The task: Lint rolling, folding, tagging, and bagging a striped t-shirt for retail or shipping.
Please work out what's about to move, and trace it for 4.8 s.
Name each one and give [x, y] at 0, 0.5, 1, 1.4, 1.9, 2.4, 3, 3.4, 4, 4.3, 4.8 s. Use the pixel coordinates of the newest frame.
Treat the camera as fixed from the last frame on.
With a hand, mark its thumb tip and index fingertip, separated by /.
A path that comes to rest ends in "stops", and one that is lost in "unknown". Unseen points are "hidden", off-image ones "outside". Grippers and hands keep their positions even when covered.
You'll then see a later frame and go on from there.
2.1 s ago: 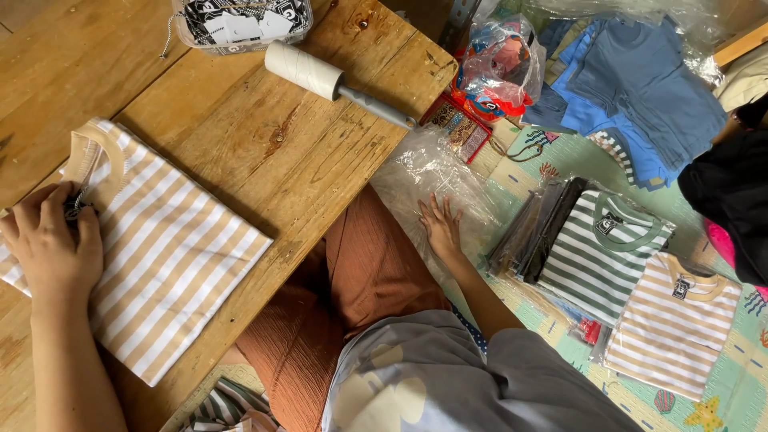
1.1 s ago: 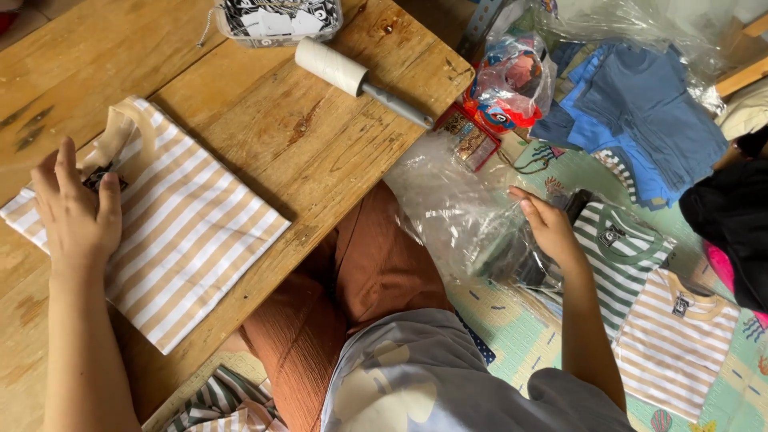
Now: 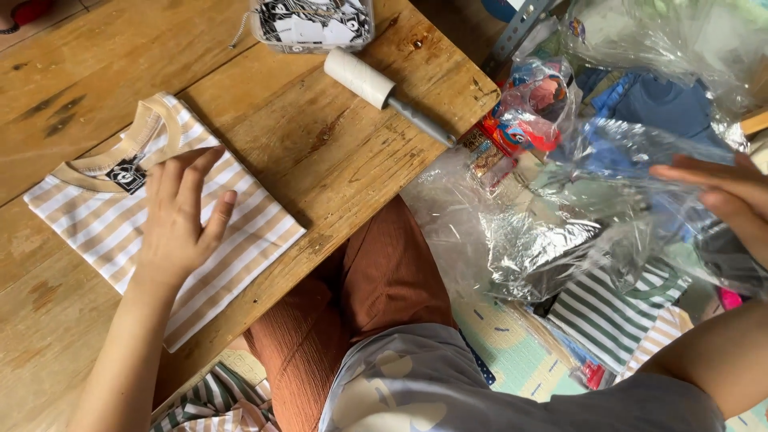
folded beige and white striped t-shirt: [168, 218] [168, 218] [168, 218] [171, 220] [228, 191] [220, 212] [288, 219] [228, 138] [64, 285] [72, 280] [90, 259]
clear plastic bag: [588, 222] [230, 266] [82, 298] outside outside outside outside outside [14, 332] outside [45, 289]
left hand: [232, 188]/[216, 147] [148, 276]/[164, 213] outside outside outside [209, 404]/[214, 364] [148, 353]/[108, 333] [184, 307]/[135, 297] [226, 262]/[201, 254] [217, 273]/[217, 271] [238, 272]/[216, 254]
right hand: [704, 191]/[663, 177] [372, 212]/[321, 194] [129, 190]/[72, 171] [155, 160]/[116, 126] [257, 165]/[264, 125] [309, 282]/[220, 216] [347, 191]/[298, 202] [286, 70]/[212, 38] [85, 364]/[74, 311] [93, 361]/[17, 303] [123, 296]/[53, 292]

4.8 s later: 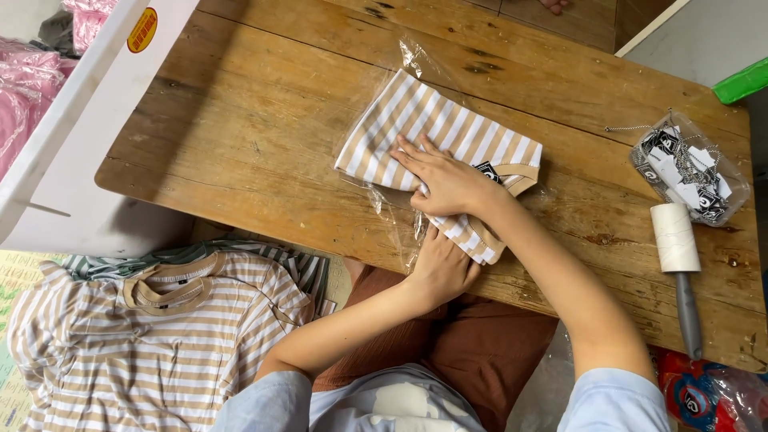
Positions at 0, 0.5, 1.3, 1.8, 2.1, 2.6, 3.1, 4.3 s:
folded beige and white striped t-shirt: [434, 158] [433, 110] [395, 148] [460, 176] [550, 237] [559, 247] [555, 248] [538, 250]
clear plastic bag: [414, 150] [398, 152] [393, 151] [385, 152] [399, 145] [356, 108] [401, 131] [415, 130]
left hand: [481, 261]/[475, 233] [472, 259]/[472, 213] [448, 272]/[462, 227] [453, 265]/[454, 233] [447, 232]/[448, 186] [426, 171]/[423, 131] [467, 192]/[473, 167] [466, 205]/[484, 175]
right hand: [424, 195]/[397, 149] [452, 97]/[424, 83] [449, 184]/[402, 151] [495, 159]/[471, 137] [590, 238]/[571, 207] [642, 282]/[641, 219] [645, 276]/[659, 265] [576, 216]/[608, 204]

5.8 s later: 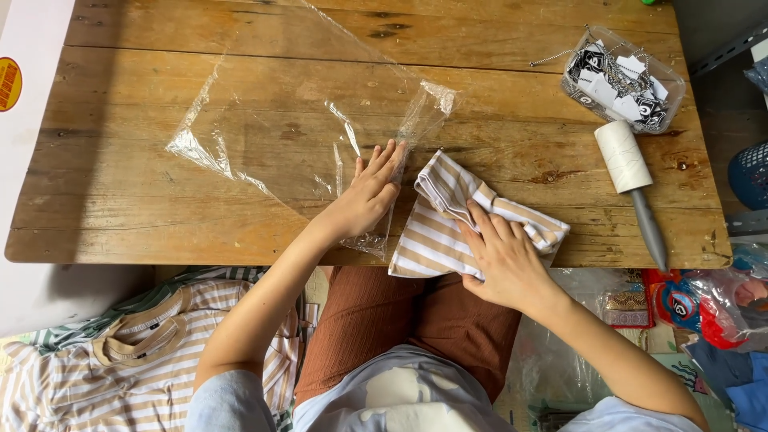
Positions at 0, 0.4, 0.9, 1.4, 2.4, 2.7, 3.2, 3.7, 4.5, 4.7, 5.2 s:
folded beige and white striped t-shirt: [468, 222] [475, 227] [449, 208] [443, 204] [411, 199] [404, 197] [371, 187] [342, 164] [318, 160] [319, 157] [308, 153]
clear plastic bag: [310, 130] [311, 132] [315, 139] [319, 135] [317, 139] [313, 136] [311, 133] [300, 125] [278, 127] [277, 127] [268, 127]
left hand: [394, 187]/[404, 147] [389, 187]/[403, 139] [386, 187]/[404, 135] [390, 206]/[415, 139] [410, 215]/[427, 160] [405, 217]/[431, 163] [396, 212]/[427, 164] [396, 210]/[406, 144] [326, 240]/[311, 205] [333, 247]/[320, 219] [324, 241]/[326, 224]
right hand: [470, 273]/[464, 218] [493, 243]/[473, 217] [482, 212]/[456, 182] [468, 197]/[451, 173] [449, 178]/[446, 154] [407, 241]/[408, 208] [378, 214]/[370, 170] [355, 204]/[341, 159] [324, 177]/[324, 134] [319, 175]/[323, 131] [300, 167]/[309, 121]

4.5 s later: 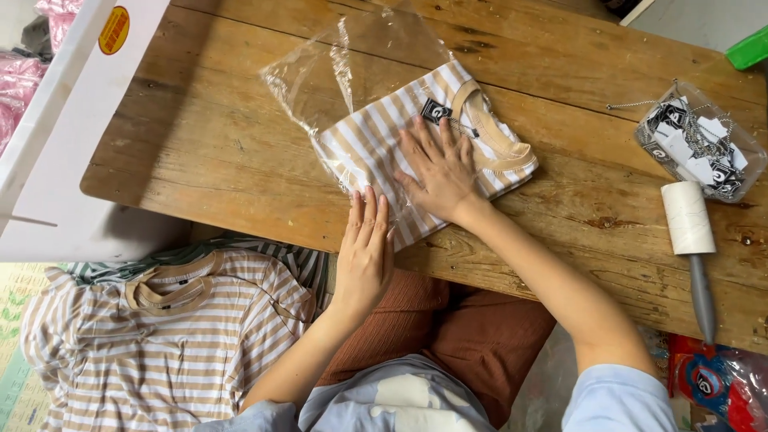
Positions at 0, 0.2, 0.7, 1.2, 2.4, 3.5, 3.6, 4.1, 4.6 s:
folded beige and white striped t-shirt: [422, 154] [425, 151] [414, 145] [384, 120] [361, 108] [368, 94] stops
clear plastic bag: [378, 114] [378, 114] [371, 113] [355, 107] [350, 106] [358, 99] [362, 100] [381, 118] [401, 140]
left hand: [391, 232]/[387, 196] [396, 240]/[393, 211] [390, 232]/[399, 217] [381, 229]/[387, 214] [372, 225]/[384, 186] [384, 218]/[367, 161] [389, 208]/[359, 154] [374, 214]/[358, 161] [324, 260]/[340, 202]
right hand: [396, 171]/[402, 130] [392, 168]/[403, 127] [375, 157]/[392, 115] [355, 146]/[352, 103] [357, 143]/[388, 95] [455, 102]/[483, 58] [446, 91]/[456, 77] [516, 126]/[509, 116] [560, 158]/[545, 118]

